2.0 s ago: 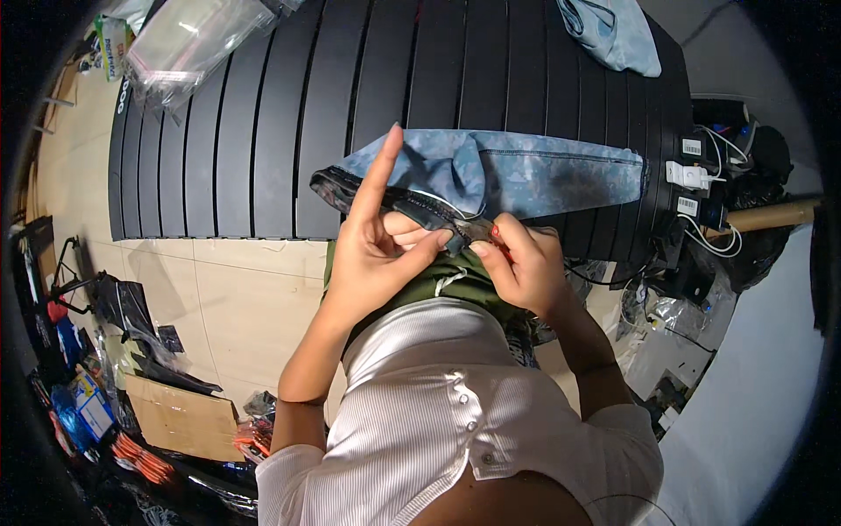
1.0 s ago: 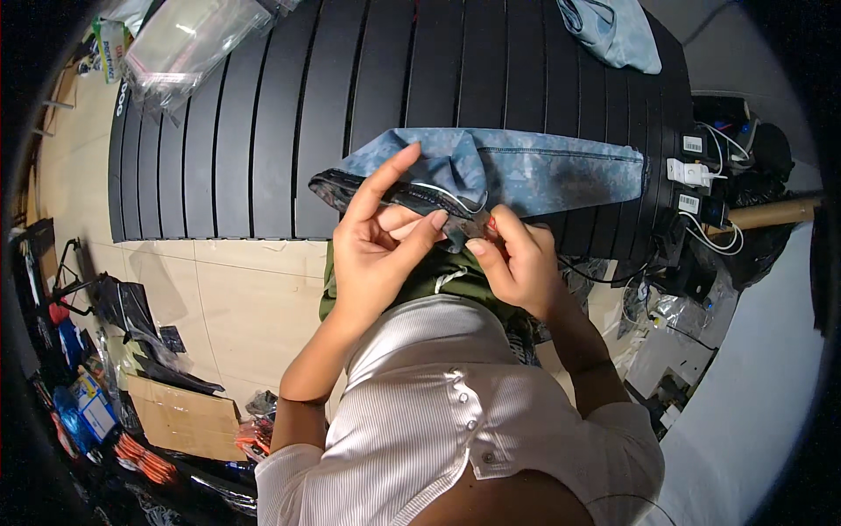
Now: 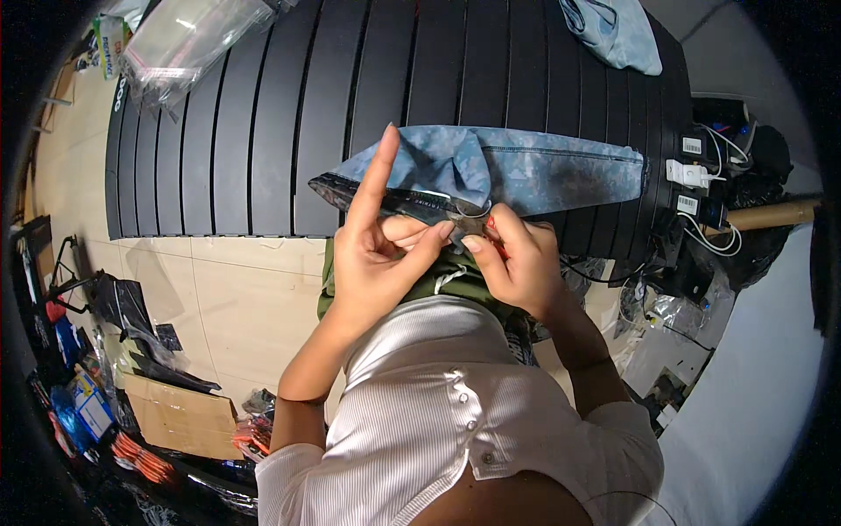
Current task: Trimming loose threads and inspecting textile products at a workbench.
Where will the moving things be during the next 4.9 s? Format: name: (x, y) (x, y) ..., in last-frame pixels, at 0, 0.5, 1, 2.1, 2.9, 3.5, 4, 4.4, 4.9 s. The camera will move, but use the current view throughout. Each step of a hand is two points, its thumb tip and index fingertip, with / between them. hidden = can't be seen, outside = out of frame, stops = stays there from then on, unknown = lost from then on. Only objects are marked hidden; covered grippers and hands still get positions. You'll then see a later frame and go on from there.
left hand: (442, 232)/(380, 138) (445, 224)/(378, 134) (443, 228)/(378, 137) (444, 221)/(388, 142) (433, 223)/(364, 136) (427, 222)/(358, 138) (428, 224)/(363, 138) (434, 227)/(368, 139) (432, 229)/(360, 141)

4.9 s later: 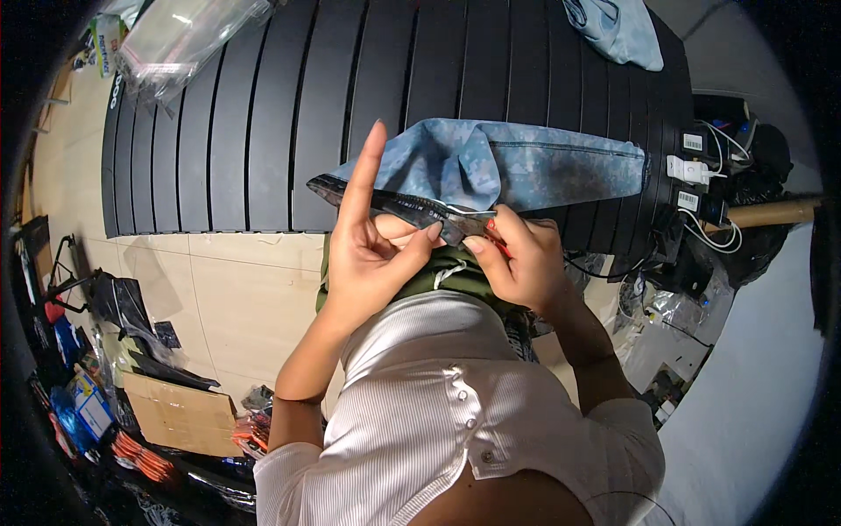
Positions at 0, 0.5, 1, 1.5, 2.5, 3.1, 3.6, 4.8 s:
left hand: (431, 223)/(357, 135) (436, 230)/(369, 137) (437, 225)/(376, 136) (434, 231)/(367, 138) (437, 225)/(373, 149) (432, 233)/(353, 151) (436, 241)/(359, 152) (396, 224)/(337, 149)
right hand: (469, 240)/(489, 236) (470, 241)/(494, 240) (465, 247)/(488, 237) (466, 243)/(489, 238) (470, 243)/(493, 242) (472, 251)/(502, 248) (467, 249)/(498, 247) (599, 222)/(561, 228)

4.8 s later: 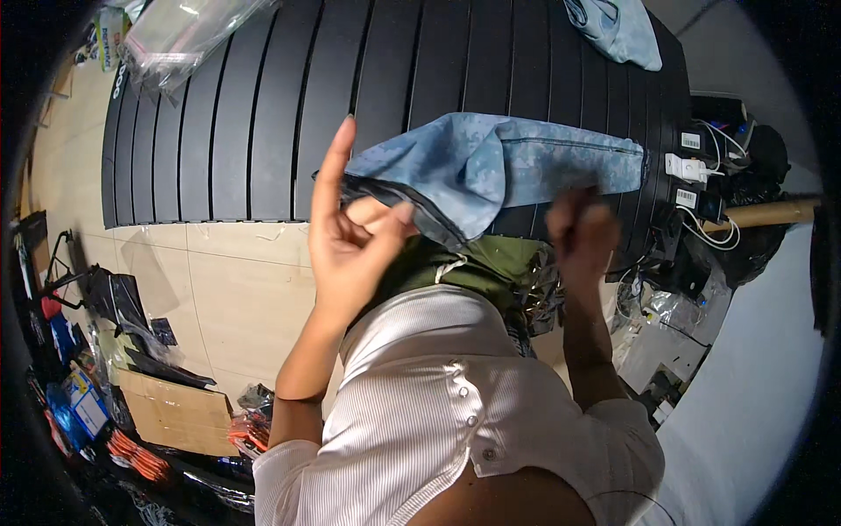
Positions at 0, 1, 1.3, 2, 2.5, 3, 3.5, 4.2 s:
blue camouflage fabric sleeve: (489, 160) (584, 166) (774, 266) (745, 233) (553, 155) (492, 159) (539, 180) (477, 133)
left hand: (401, 209)/(343, 134) (378, 190)/(381, 158) (406, 238)/(433, 199) unknown
right hand: (602, 210)/(563, 217) (647, 162)/(641, 150) (648, 194)/(642, 186) (634, 190)/(627, 181) (600, 157)/(609, 152) (565, 115)/(587, 103) (646, 168)/(657, 191) (616, 141)/(634, 156)

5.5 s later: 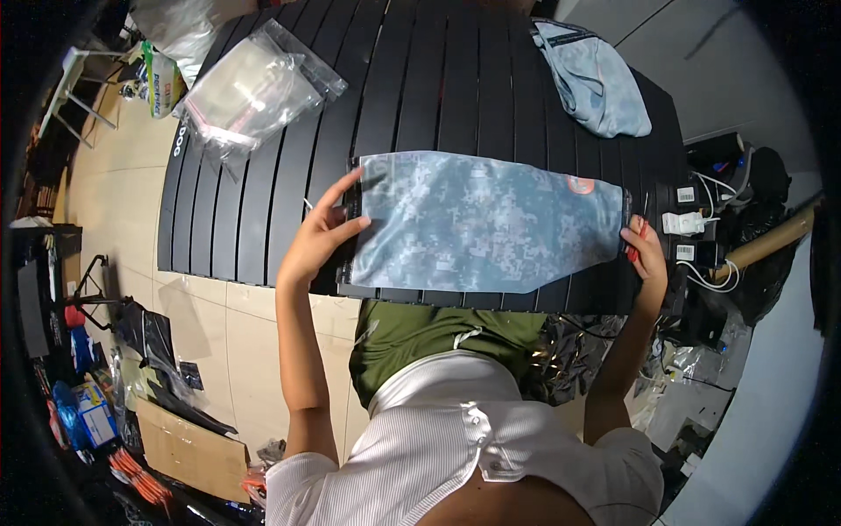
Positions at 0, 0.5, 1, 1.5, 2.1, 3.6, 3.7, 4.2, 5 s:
blue camouflage fabric sleeve: (484, 221) (507, 198) (513, 228) (515, 224) (577, 233) (565, 150) (512, 181) (485, 172) (512, 222)
red-handled thread snips: (636, 247) (659, 238) (687, 226) (668, 219) (640, 210) (703, 134) (620, 216) hidden hidden
left hand: (367, 223)/(363, 180) (366, 216)/(362, 170) (282, 176)/(277, 146) (317, 290)/(323, 259) (529, 203)/(532, 152) (514, 29)/(504, 67) (343, 102)/(373, 112) (316, 206)/(329, 221) (442, 263)/(439, 241)
right hand: (625, 228)/(635, 230) (631, 227)/(641, 229) (661, 225)/(674, 230) (632, 248)/(642, 254) (607, 235)/(636, 227) (681, 115)/(680, 135) (604, 210)/(607, 224) (596, 285)/(591, 276) (511, 277)/(519, 273)

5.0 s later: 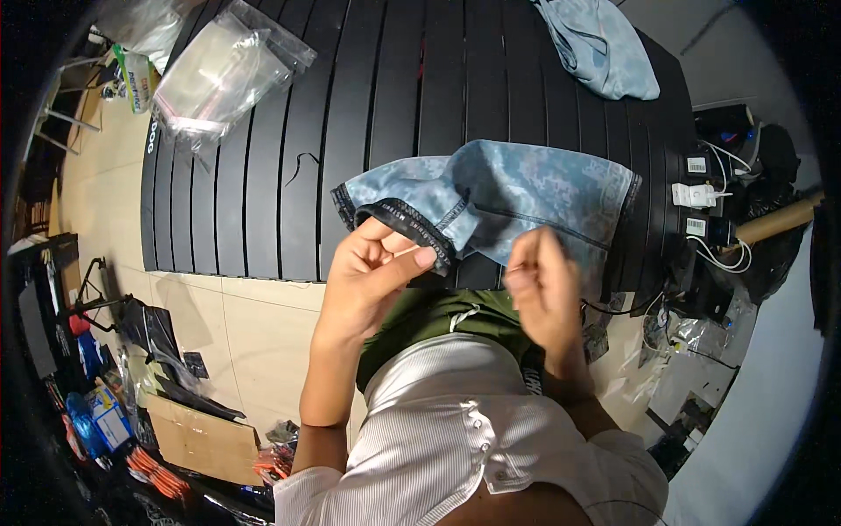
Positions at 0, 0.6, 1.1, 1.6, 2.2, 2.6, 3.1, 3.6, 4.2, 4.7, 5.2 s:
blue camouflage fabric sleeve: (506, 204) (500, 204) (500, 205) (500, 203) (502, 206) (501, 205) (497, 205) (494, 201) (489, 205) (487, 211) (483, 208)
red-handled thread snips: hidden (488, 275) (484, 264) (513, 264) (491, 267) (487, 262) (492, 260) hidden hidden hidden hidden
left hand: (426, 249)/(421, 224) (422, 244)/(423, 192) (433, 250)/(428, 201) (423, 243)/(402, 194) (443, 251)/(402, 191) (446, 256)/(406, 193) (445, 258)/(402, 194) (391, 239)/(349, 185) (328, 205)/(320, 173) (315, 235)/(297, 193) (369, 222)/(353, 189)
right hand: (506, 262)/(517, 256) (447, 298)/(490, 282) (450, 281)/(486, 268) (472, 277)/(500, 266) (462, 284)/(480, 266) (463, 281)/(478, 265) (471, 275)/(489, 272) (518, 251)/(538, 262) (634, 241)/(643, 248) (674, 222)/(679, 230) (625, 206)/(622, 206)

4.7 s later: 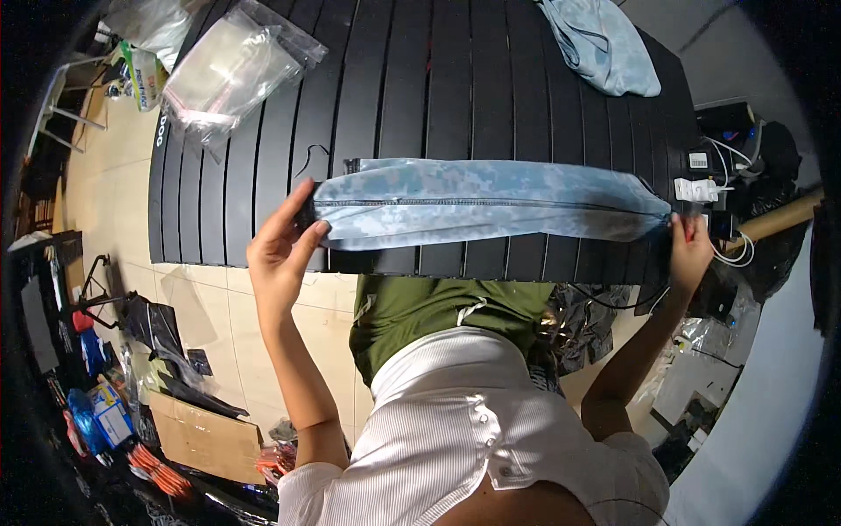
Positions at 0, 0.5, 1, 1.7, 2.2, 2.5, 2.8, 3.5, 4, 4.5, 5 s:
blue camouflage fabric sleeve: (493, 201) (488, 199) (498, 195) (488, 196) (488, 198) (486, 199) (485, 198) (476, 200) (478, 197) (475, 198) (477, 207)
red-handled thread snips: hidden hidden (467, 206) (480, 220) (472, 224) (471, 231) (459, 236) (492, 220) (457, 238) (476, 235) (458, 286)
left hand: (324, 224)/(307, 183) (377, 212)/(361, 181) (411, 213)/(404, 191) (418, 224)/(389, 174) (421, 226)/(397, 177) (418, 225)/(392, 178) (418, 227)/(395, 179) (426, 225)/(398, 179) (426, 227)/(405, 182) (426, 220)/(404, 182) (408, 216)/(377, 178)
right hand: (675, 214)/(680, 222) (627, 197)/(624, 197) (439, 211)/(434, 197) (437, 226)/(441, 215) (438, 228)/(445, 217) (447, 229)/(447, 217) (447, 235)/(450, 215) (466, 220)/(465, 211) (455, 233)/(453, 212) (461, 226)/(466, 212) (435, 281)/(449, 275)

